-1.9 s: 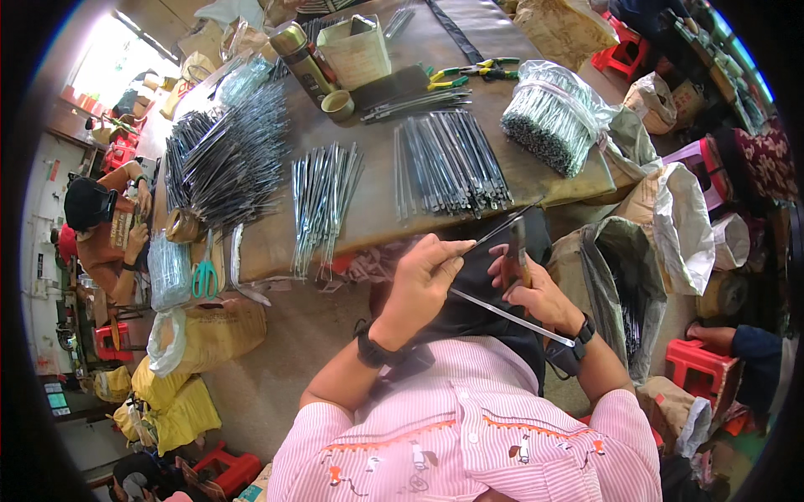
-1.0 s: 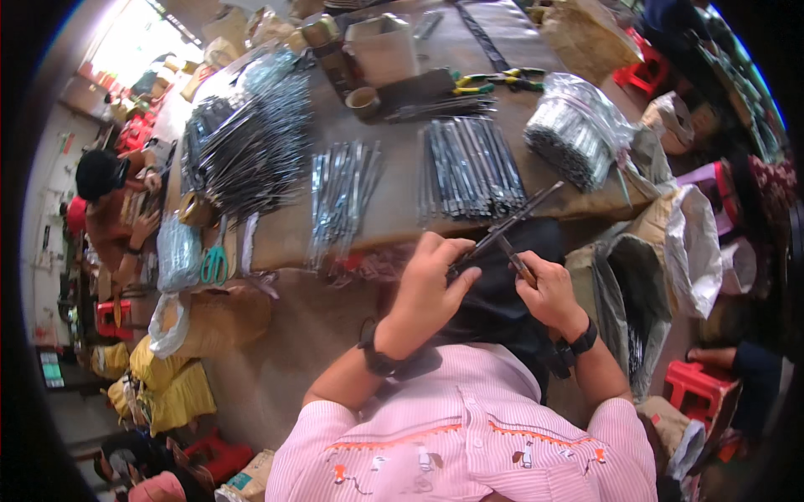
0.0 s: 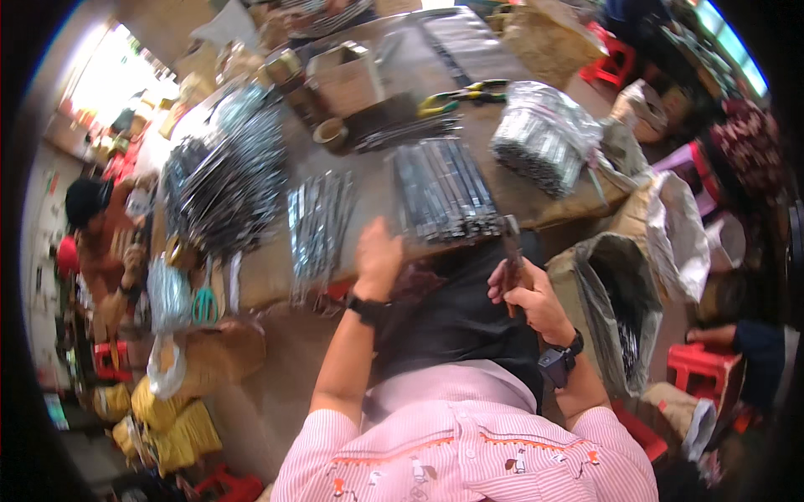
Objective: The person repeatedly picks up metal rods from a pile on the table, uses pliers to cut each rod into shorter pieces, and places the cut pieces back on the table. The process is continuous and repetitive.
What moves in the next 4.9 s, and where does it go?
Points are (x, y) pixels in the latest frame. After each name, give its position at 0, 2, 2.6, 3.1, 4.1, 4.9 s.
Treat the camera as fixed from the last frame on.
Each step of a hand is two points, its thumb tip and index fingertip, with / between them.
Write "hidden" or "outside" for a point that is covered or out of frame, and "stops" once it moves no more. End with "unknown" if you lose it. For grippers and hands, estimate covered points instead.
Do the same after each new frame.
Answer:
brown-handled pliers: (513, 251) (520, 243) (502, 261) (519, 249) (507, 249) (529, 281)
hinged metal rib: hidden (442, 252) (430, 259) (444, 259) (484, 266) (510, 311)
thin metal rod: hidden (500, 244) (500, 252) (486, 262) (496, 252) (497, 254)
left hand: (398, 236)/(384, 225) (441, 292)/(443, 276) (449, 288)/(444, 276) (458, 310)/(462, 289) (463, 285)/(458, 284) (461, 286)/(469, 270)
right hand: (512, 292)/(500, 279) (499, 243)/(501, 233) (465, 274)/(471, 262) (491, 256)/(491, 246) (483, 267)/(484, 258) (536, 290)/(510, 278)

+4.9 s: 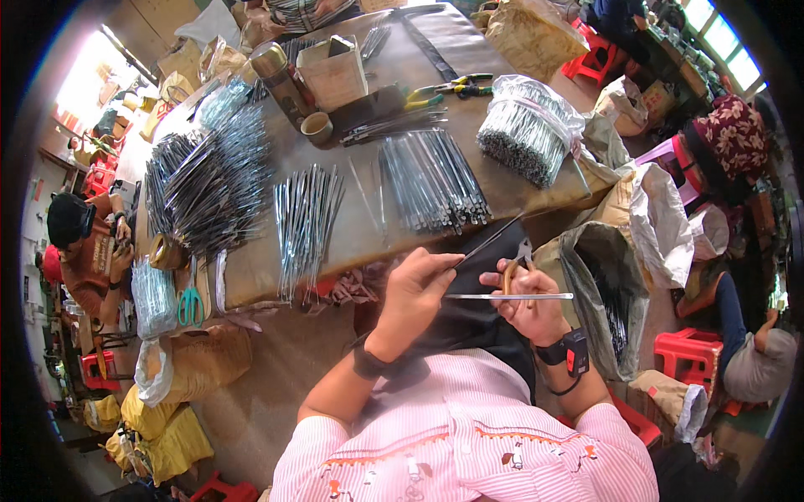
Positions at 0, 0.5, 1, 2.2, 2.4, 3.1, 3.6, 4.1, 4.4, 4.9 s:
brown-handled pliers: (519, 267) (501, 274) (512, 270) (506, 279) (495, 286) (493, 275) (495, 262) (520, 259) (543, 243) (567, 182)
hinged metal rib: (502, 296) (513, 311) (513, 303) (514, 308) (515, 308) (500, 254) (317, 215) hidden hidden hidden
thin metal rod: (487, 241) (496, 251) (496, 251) (498, 256) (496, 255) (487, 244) (322, 212) hidden hidden hidden
hinged metal rib: (363, 195) (363, 195) (363, 195) (363, 195) (363, 195) (363, 195) (363, 195) (363, 195) (381, 193) (388, 189)
left hand: (453, 274)/(460, 257) (457, 282)/(467, 265) (462, 284)/(471, 268) (464, 285)/(471, 274) (462, 286)/(468, 274) (458, 294)/(452, 265) (339, 235)/(332, 225) (377, 226)/(358, 214) (372, 225)/(363, 211) (385, 223)/(386, 218)
right hand: (526, 276)/(500, 265) (503, 306)/(491, 259) (497, 297)/(491, 274) (498, 308)/(490, 272) (501, 305)/(492, 282) (497, 292)/(493, 281) (494, 289)/(485, 271) (512, 282)/(504, 274) (544, 252)/(532, 247) (555, 176)/(554, 184)

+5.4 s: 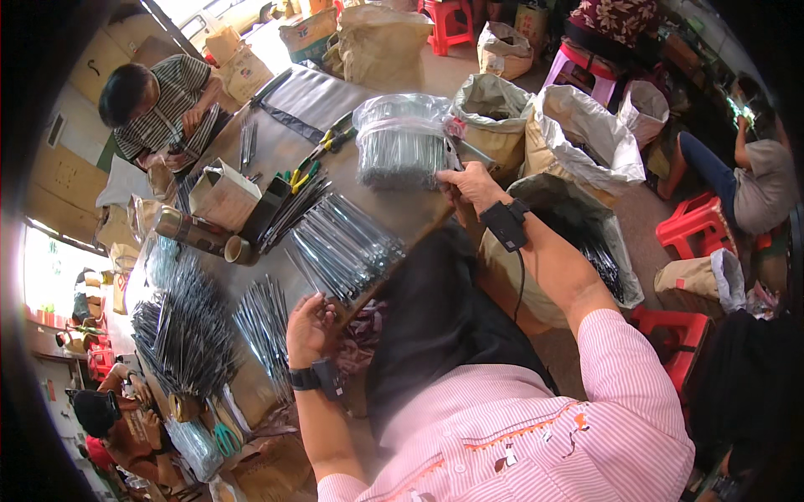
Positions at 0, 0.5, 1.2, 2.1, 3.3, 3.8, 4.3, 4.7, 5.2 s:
brown-handled pliers: (454, 169) (478, 179) (441, 249) (445, 250) (459, 280) (450, 295) (449, 297) (447, 294) (431, 283)
hinged metal rib: (303, 274) (304, 289) (355, 307) (339, 322) (412, 326) (450, 332) (449, 321) (414, 295) (248, 347)
thin metal rod: (450, 169) (459, 164) (428, 241) (411, 282) (412, 289) (430, 270) (427, 269) (421, 270) (265, 327)
left hand: (317, 295)/(318, 295) (328, 340)/(323, 327) (389, 329)/(387, 315) (392, 330)/(387, 321) (406, 318)/(406, 306) (409, 318)/(409, 304) (409, 317)/(410, 302) (408, 317)/(400, 300) (281, 335)/(276, 333)
right hand: (439, 174)/(442, 179) (465, 167)/(464, 174) (421, 257)/(421, 250) (417, 263)/(415, 248) (460, 258)/(440, 282) (469, 322)/(441, 292) (467, 310)/(458, 297) (461, 306)/(455, 298) (446, 303)/(431, 295)

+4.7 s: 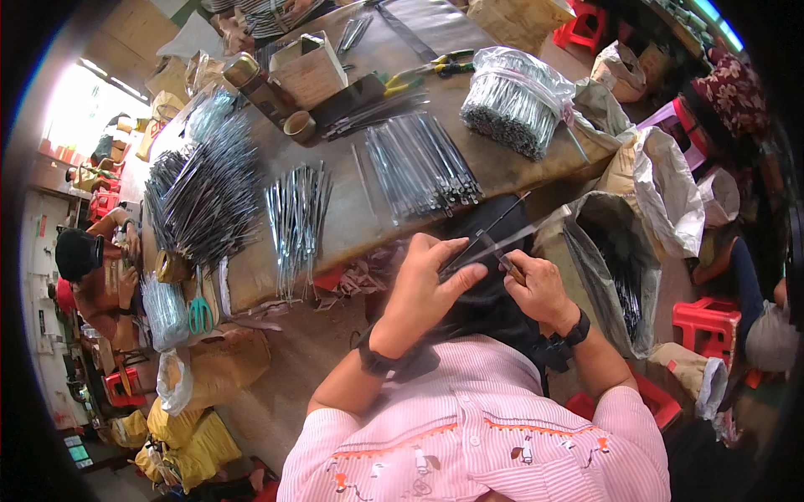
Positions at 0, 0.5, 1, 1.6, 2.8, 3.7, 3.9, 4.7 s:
brown-handled pliers: (502, 259) (491, 241) (497, 247) (552, 201) (565, 162) (515, 223) (502, 232) (505, 231)
hinged metal rib: (505, 241) (296, 217) hidden hidden hidden hidden hidden hidden
thin metal rod: (494, 223) (299, 213) hidden hidden hidden hidden hidden hidden
hinged metal rib: (363, 178) (363, 178) (363, 178) (362, 187) (384, 210) (424, 243) (420, 245) (446, 237)
thin metal rod: hidden hidden hidden hidden (549, 156) (500, 222) (495, 228) (474, 256)
left hand: (465, 262)/(465, 242) (314, 227)/(308, 223) (337, 218)/(321, 215) (357, 227)/(358, 221) (381, 257)/(379, 245) (441, 277)/(435, 264) (443, 276)/(436, 265) (456, 293)/(462, 273)
right hand: (510, 277)/(508, 266) (496, 267)/(485, 253) (497, 274)/(486, 262) (554, 210)/(543, 201) (553, 145)/(547, 148) (484, 232)/(489, 226) (468, 251)/(471, 244) (478, 243)/(477, 233)

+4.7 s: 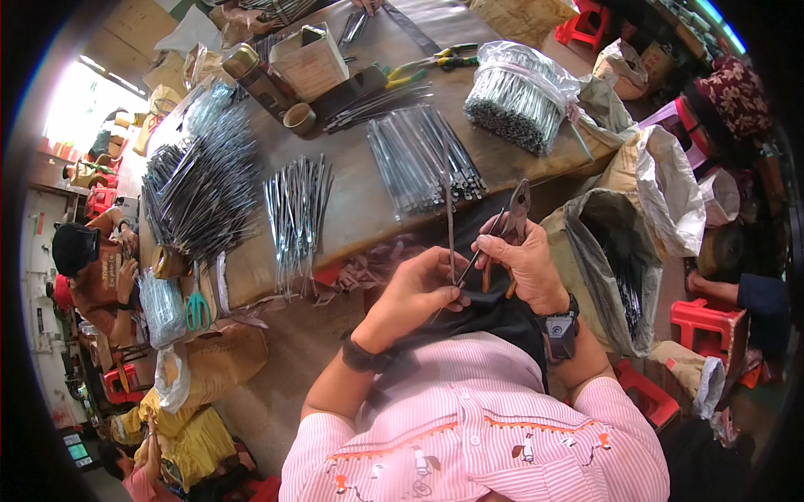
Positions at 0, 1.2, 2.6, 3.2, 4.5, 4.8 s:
brown-handled pliers: (510, 227) (521, 247) (509, 259) (500, 264) (506, 252) (533, 256)
hinged metal rib: (451, 232) (516, 308) (519, 314) (529, 294) hidden hidden
thin metal rod: (479, 252) (498, 235) (500, 241) (497, 231) hidden hidden
left hand: (461, 290)/(467, 270) (456, 275)/(465, 255) (460, 276)/(474, 257) (465, 273)/(473, 252) (398, 206)/(382, 206) (378, 209)/(370, 199)
right hand: (483, 239)/(482, 228) (513, 282)/(497, 251) (500, 289)/(494, 241) (508, 279)/(500, 266) (501, 279)/(485, 260) (527, 279)/(514, 260)

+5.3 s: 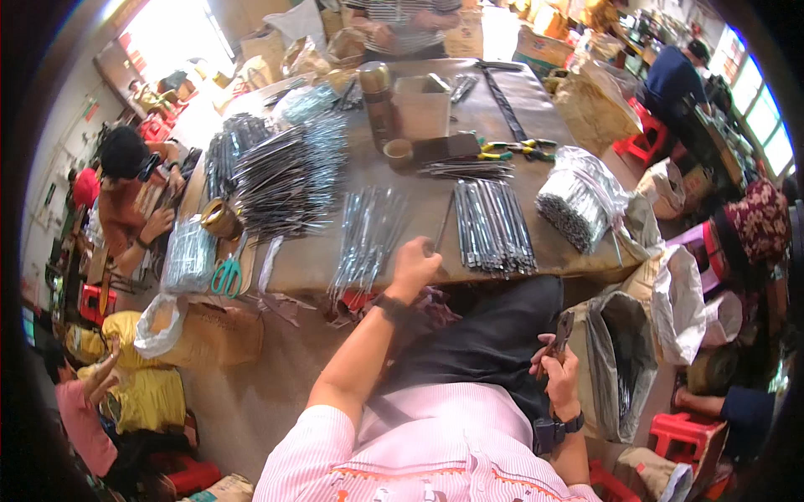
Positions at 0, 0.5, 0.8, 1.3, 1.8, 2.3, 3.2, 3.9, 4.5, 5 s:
brown-handled pliers: (559, 341) (553, 348) (549, 339) (540, 328) (529, 325) (508, 323) (602, 282) (612, 249) (610, 254) (571, 276)
hinged metal rib: (445, 222) (445, 225) (444, 224) (446, 223) (443, 227) (442, 228) (439, 229) (437, 231) (436, 242) (454, 279)
thin metal rod: hidden hidden hidden hidden hidden hidden hidden hidden (609, 242) (564, 263)
left hand: (435, 255)/(431, 242) (435, 257)/(431, 241) (435, 257)/(431, 245) (434, 258)/(431, 246) (432, 261)/(428, 250) (432, 265)/(431, 253) (429, 259)/(431, 254) (427, 272)/(430, 266) (425, 291)/(429, 283) (448, 301)/(453, 289)
right hand: (548, 356)/(541, 339) (539, 364)/(533, 347) (541, 356)/(537, 346) (537, 345)/(534, 345) (528, 342)/(525, 343) (514, 336)/(515, 333) (601, 276)/(594, 272) (595, 249)/(597, 253) (611, 231)/(606, 232) (569, 259)/(567, 259)

